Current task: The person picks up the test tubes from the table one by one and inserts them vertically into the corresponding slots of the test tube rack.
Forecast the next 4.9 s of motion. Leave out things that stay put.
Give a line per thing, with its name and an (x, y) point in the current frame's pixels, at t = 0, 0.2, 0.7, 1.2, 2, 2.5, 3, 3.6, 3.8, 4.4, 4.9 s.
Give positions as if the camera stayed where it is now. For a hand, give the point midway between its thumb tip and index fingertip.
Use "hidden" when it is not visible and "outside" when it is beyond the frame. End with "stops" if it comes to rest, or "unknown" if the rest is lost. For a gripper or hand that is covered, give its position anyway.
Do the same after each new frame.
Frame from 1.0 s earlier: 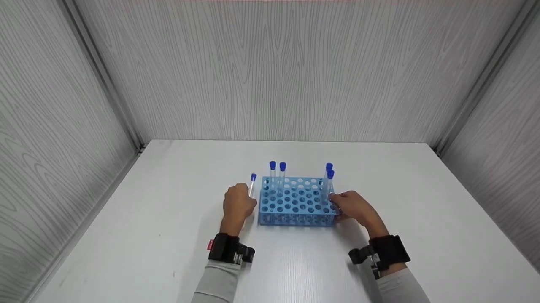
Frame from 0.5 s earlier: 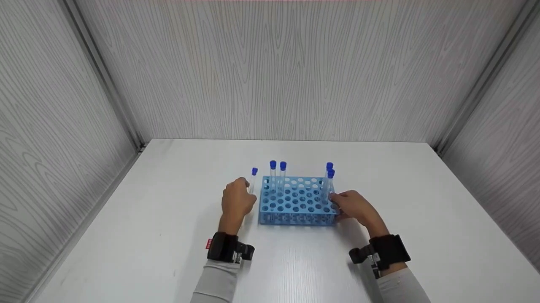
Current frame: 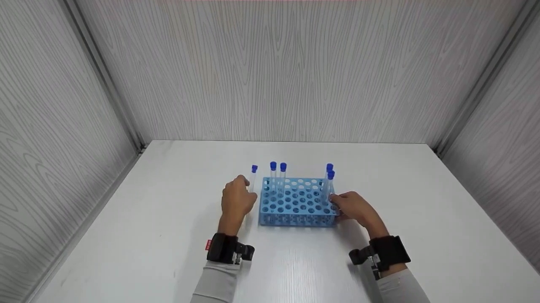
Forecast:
clear test tube with blue cap: (252, 183) (252, 181) (252, 178) (253, 174) (262, 168) (265, 167) (266, 169) (269, 174) (270, 176) (273, 181) (273, 184)
left hand: (247, 184) (247, 183) (247, 179) (248, 176) (257, 171) (260, 171) (262, 171) (265, 173) (266, 175) (268, 181) (269, 182)

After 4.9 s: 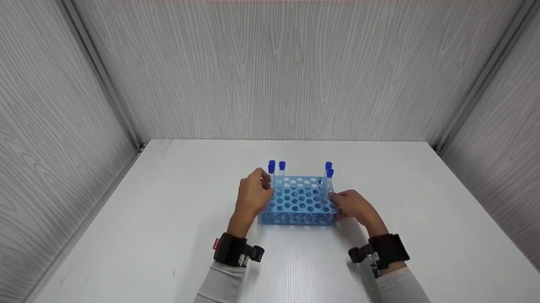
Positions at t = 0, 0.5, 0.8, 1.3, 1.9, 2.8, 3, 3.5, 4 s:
left hand: (268, 181) (268, 182) (268, 182) (268, 183) (267, 183) (267, 183) (265, 183) (255, 181) (257, 189)

